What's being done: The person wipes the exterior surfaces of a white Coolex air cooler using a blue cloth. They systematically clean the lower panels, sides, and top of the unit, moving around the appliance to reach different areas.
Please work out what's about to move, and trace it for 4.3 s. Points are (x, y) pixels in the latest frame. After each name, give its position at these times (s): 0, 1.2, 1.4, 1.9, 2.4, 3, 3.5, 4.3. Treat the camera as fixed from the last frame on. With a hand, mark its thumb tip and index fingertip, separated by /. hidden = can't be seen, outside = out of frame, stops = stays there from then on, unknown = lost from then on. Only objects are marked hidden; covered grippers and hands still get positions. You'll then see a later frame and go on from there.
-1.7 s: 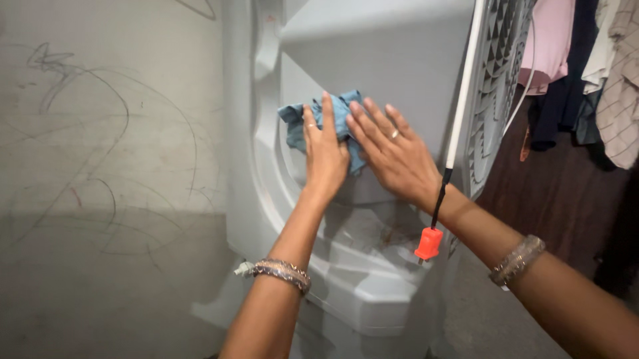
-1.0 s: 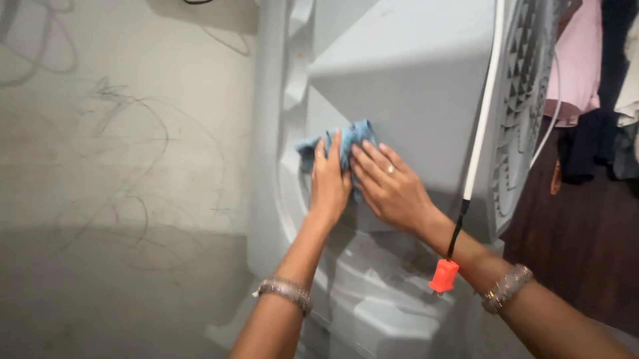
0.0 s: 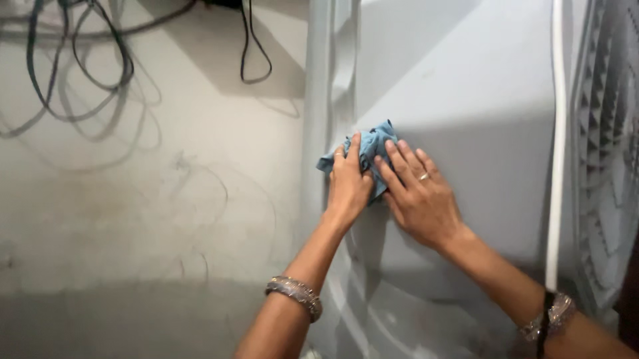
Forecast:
blue cloth: (363, 155) outside outside (406, 6) (374, 18) (358, 31) (349, 46) (373, 80)
left hand: (367, 169)/(354, 132) outside (428, 13)/outside (396, 32)/outside (364, 33)/(355, 2) (351, 47)/(345, 25) (351, 67)/(343, 28) (373, 90)/(364, 50)
right hand: (385, 193)/(379, 158) (453, 1)/outside (432, 15)/outside (429, 17)/outside (393, 18)/outside (378, 36)/(350, 17) (368, 59)/(345, 27) (403, 186)/(368, 160)

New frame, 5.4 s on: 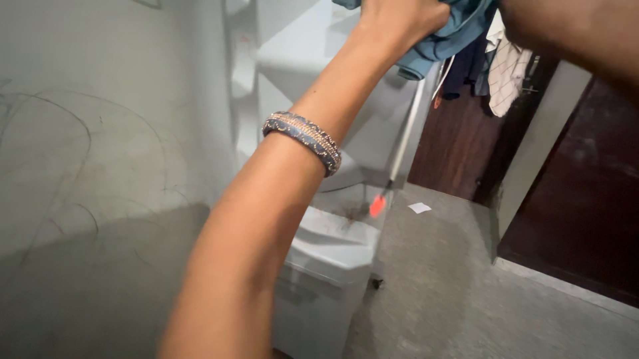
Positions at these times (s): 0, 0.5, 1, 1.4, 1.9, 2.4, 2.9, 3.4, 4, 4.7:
blue cloth: hidden (412, 27) (369, 15) (358, 4) (348, 5) (343, 12) (346, 21) outside outside outside
right hand: (425, 46)/(430, 55) outside outside outside (359, 12)/outside (352, 21)/outside (356, 34)/outside (356, 15)/outside outside outside

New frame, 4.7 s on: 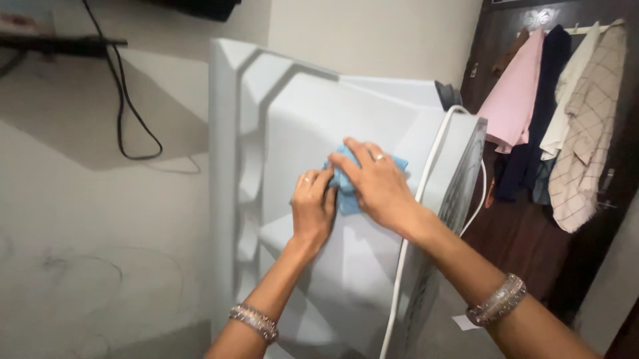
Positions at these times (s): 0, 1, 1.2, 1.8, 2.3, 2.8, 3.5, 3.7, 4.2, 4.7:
blue cloth: (349, 177) (299, 128) (268, 90) (249, 73) (226, 89) (207, 83) (198, 46) (198, 87) (200, 89) (203, 77)
left hand: (333, 188)/(333, 170) (279, 138)/(288, 116) (243, 100)/(252, 78) (229, 80)/(233, 62) (210, 92)/(217, 75) (199, 92)/(201, 82) (196, 79)/(189, 56) (196, 109)/(189, 93) (196, 110)/(190, 91) (197, 100)/(194, 86)
right hand: (358, 186)/(333, 156) (317, 145)/(293, 100) (280, 102)/(270, 60) (255, 77)/(248, 48) (245, 93)/(225, 63) (219, 84)/(191, 53) (206, 60)/(190, 26) (196, 86)/(172, 59) (201, 83)/(178, 62) (213, 78)/(184, 53)

